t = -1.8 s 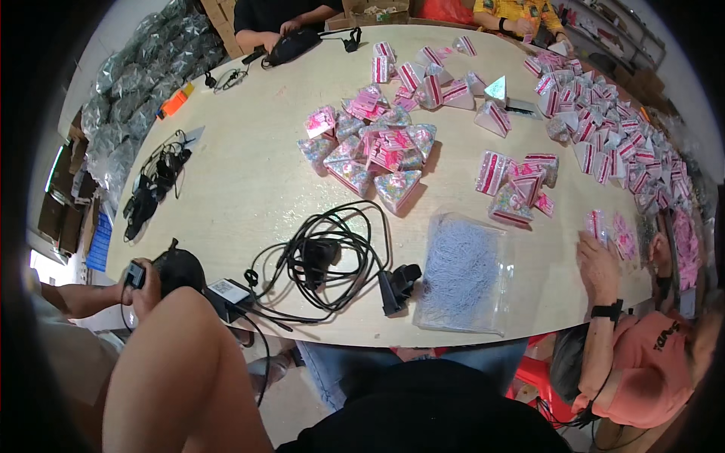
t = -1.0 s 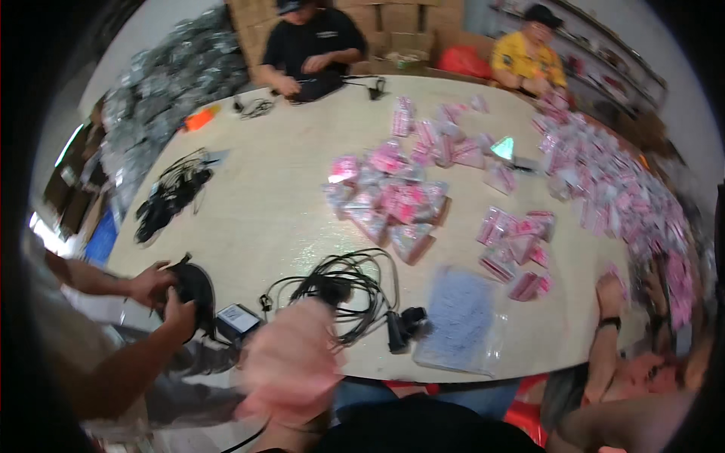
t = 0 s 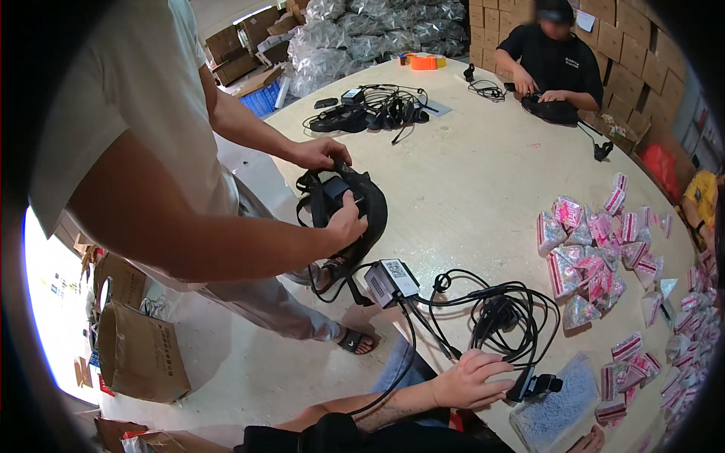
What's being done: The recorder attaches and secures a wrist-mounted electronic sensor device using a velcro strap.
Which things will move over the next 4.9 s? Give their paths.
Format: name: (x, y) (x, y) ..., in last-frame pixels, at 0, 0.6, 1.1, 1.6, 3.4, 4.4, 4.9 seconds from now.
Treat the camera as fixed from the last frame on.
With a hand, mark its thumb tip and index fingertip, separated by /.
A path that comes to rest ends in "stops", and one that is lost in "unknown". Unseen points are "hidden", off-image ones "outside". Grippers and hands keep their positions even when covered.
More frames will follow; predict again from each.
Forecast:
black wrist sensor with velcro strap: (495, 316) (495, 316) (495, 316) (495, 316) (495, 316) (495, 316) (479, 319)
black electronics box with QR label: (391, 282) (391, 282) (391, 282) (391, 282) (381, 274) (395, 320) (395, 302)
left hand: (502, 393)/(512, 383) (501, 394)/(511, 381) (497, 395)/(508, 384) (410, 386)/(416, 394) (361, 273)/(388, 282) (306, 244)/(335, 235) (339, 254)/(361, 251)
right hand: (593, 434)/(597, 428) (589, 436)/(595, 431) (585, 436)/(595, 430) (585, 434)/(594, 428) (485, 407)/(488, 389) (398, 329)/(403, 288) (405, 304)/(392, 262)

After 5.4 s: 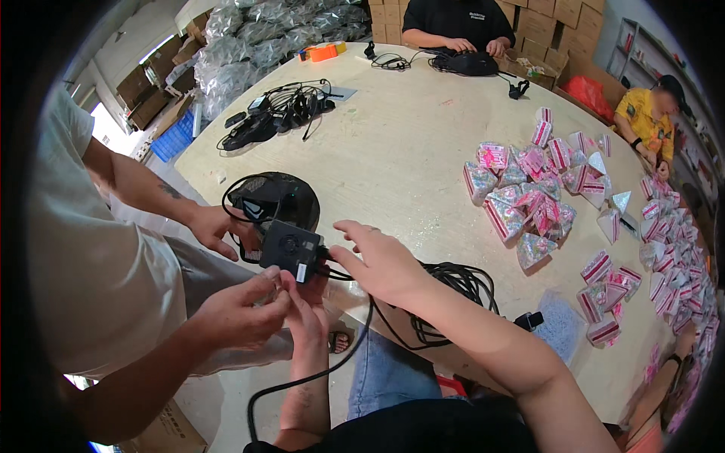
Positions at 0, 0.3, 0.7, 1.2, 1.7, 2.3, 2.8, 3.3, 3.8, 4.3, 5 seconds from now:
black wrist sensor with velcro strap: (410, 293) (398, 299) (396, 304) (401, 300) (406, 299) (414, 301) (414, 301) (436, 278) (454, 258) (469, 241) (571, 159)
black electronics box with QR label: (291, 250) (277, 242) (280, 241) (282, 238) (316, 237) (316, 237) (316, 237) (316, 237) (316, 237) hidden hidden
coiled black cable: (453, 300) (405, 305) (400, 306) (405, 306) (407, 310) (474, 321) (490, 318) (530, 314) (539, 321) (507, 322) (469, 310)
left hand: (281, 273)/(290, 256) (262, 253)/(277, 245) (263, 247)/(279, 238) (277, 250)/(286, 239) (347, 288)/(360, 275) (339, 289)/(372, 267) (363, 274)/(386, 267) (499, 318)/(490, 270) (440, 282)/(450, 256) (482, 209)/(486, 208) (556, 68)/(579, 86)
right hand: (338, 250)/(344, 230) (405, 306)/(405, 276) (406, 316)/(403, 282) (419, 316)/(415, 273) (435, 301)/(432, 292) (482, 331)/(486, 322) (515, 289)/(503, 294) (493, 294)/(505, 232) (560, 328)/(515, 273) (503, 321)/(555, 257) (502, 296)/(497, 260)

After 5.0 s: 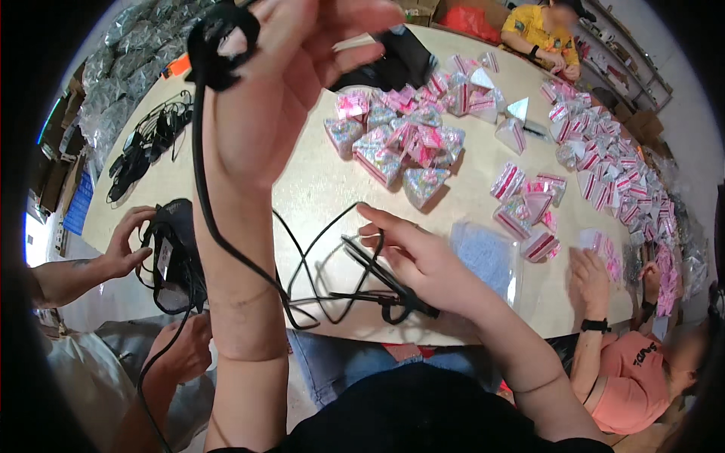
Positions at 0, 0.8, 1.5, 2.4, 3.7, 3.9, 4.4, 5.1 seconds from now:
black wrist sensor with velcro strap: (385, 62) (482, 185) (453, 294) (467, 266) (439, 296) (441, 294) (471, 273) (433, 281)
coiled black cable: (357, 277) (378, 223) stops
left hand: outside (438, 311)/(477, 294) (450, 325)/(466, 285) (462, 290)/(475, 260) (452, 278)/(464, 262) (450, 272)/(460, 257) (433, 340)/(438, 336) (451, 299)/(443, 256)
right hand: (392, 250)/(370, 213) (508, 207)/(453, 200) (488, 276)/(432, 275) (471, 279)/(443, 267) (467, 271)/(467, 254) (465, 264)/(467, 249) (520, 227)/(515, 217) (471, 280)/(476, 261)

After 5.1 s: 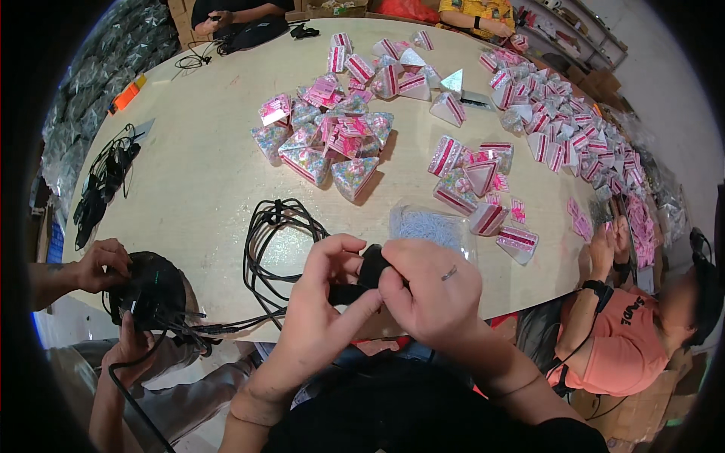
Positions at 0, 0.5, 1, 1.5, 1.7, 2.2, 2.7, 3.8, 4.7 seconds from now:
black wrist sensor with velcro strap: (365, 275) (335, 246) (327, 234) (306, 240) (307, 230) (303, 244) (311, 234) (357, 252) (349, 220)
left hand: (379, 294)/(362, 249) (341, 270)/(332, 259) (350, 306)/(322, 294) (297, 273)/(294, 232) (313, 287)/(289, 234) (239, 233)/(254, 206) (315, 288)/(316, 267) (368, 327)/(364, 319) (339, 290)/(335, 284)
right hand: (394, 270)/(391, 250) (369, 285)/(347, 256) (341, 300)/(338, 283) (320, 312)/(330, 252) (313, 319)/(345, 299) (325, 332)/(354, 329) (339, 283)/(314, 260) (342, 287)/(345, 168) (302, 268)/(268, 246)

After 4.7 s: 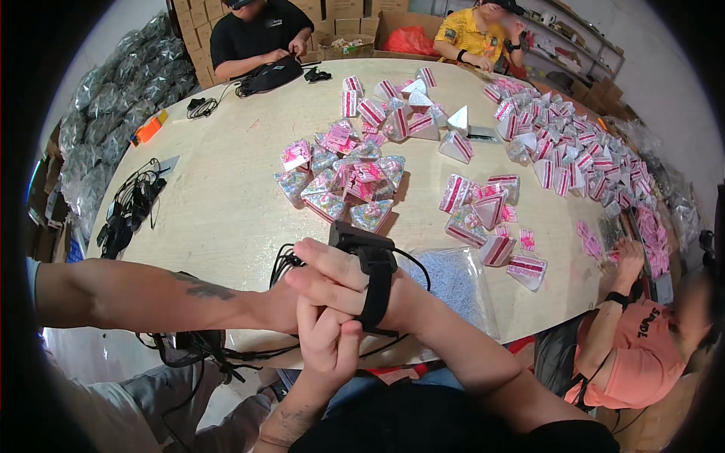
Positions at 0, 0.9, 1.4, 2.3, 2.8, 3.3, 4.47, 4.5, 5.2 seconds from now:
black wrist sensor with velcro strap: (367, 258) (469, 270) (320, 243) (353, 256) (329, 262) (334, 265) (321, 302) (320, 305) (306, 338)
left hand: (359, 318)/(356, 313) (454, 328)/(436, 304) (269, 263)/(330, 276) (351, 277)/(340, 243) (252, 250)/(332, 229) (259, 244)/(286, 210) (236, 190)/(247, 166) (235, 192)/(248, 167) (186, 213)/(180, 208)
right hand: (326, 299)/(298, 280) (511, 206)/(520, 201) (386, 317)/(346, 301) (354, 271)/(371, 259) (336, 300)/(385, 240) (333, 278)/(344, 252) (322, 321)/(325, 288) (323, 325)/(324, 291) (335, 347)/(331, 314)

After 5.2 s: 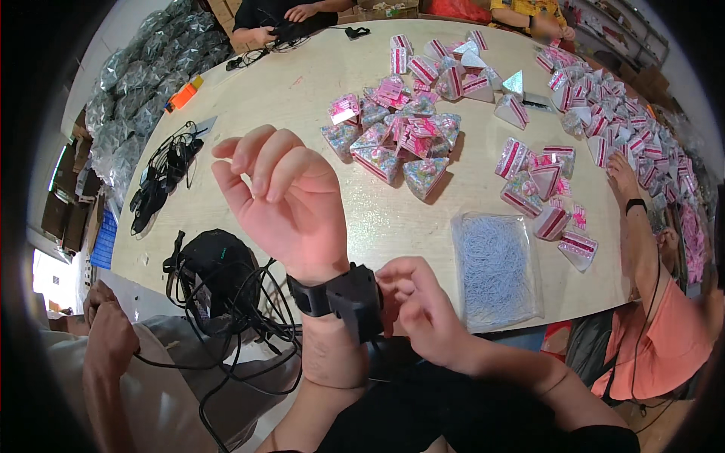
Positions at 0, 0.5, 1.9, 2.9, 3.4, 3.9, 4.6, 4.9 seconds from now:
black wrist sensor with velcro strap: (349, 301) (355, 281) (349, 287) (333, 313) (323, 325) (315, 321) (328, 320) (349, 304)
left hand: (219, 161)/(211, 154) (290, 151)/(341, 150) (273, 132)/(293, 136) (293, 144)/(299, 160) (294, 151)/(291, 162) (279, 167)/(280, 166) (282, 171)/(310, 169) (298, 168)/(331, 177)
right hand: (380, 313)/(379, 276) (357, 318)/(381, 288) (354, 314)/(375, 295) (363, 326)/(373, 305) (368, 357)/(372, 341) (367, 312)/(372, 307) (363, 328)/(376, 304) (376, 312)/(390, 278)

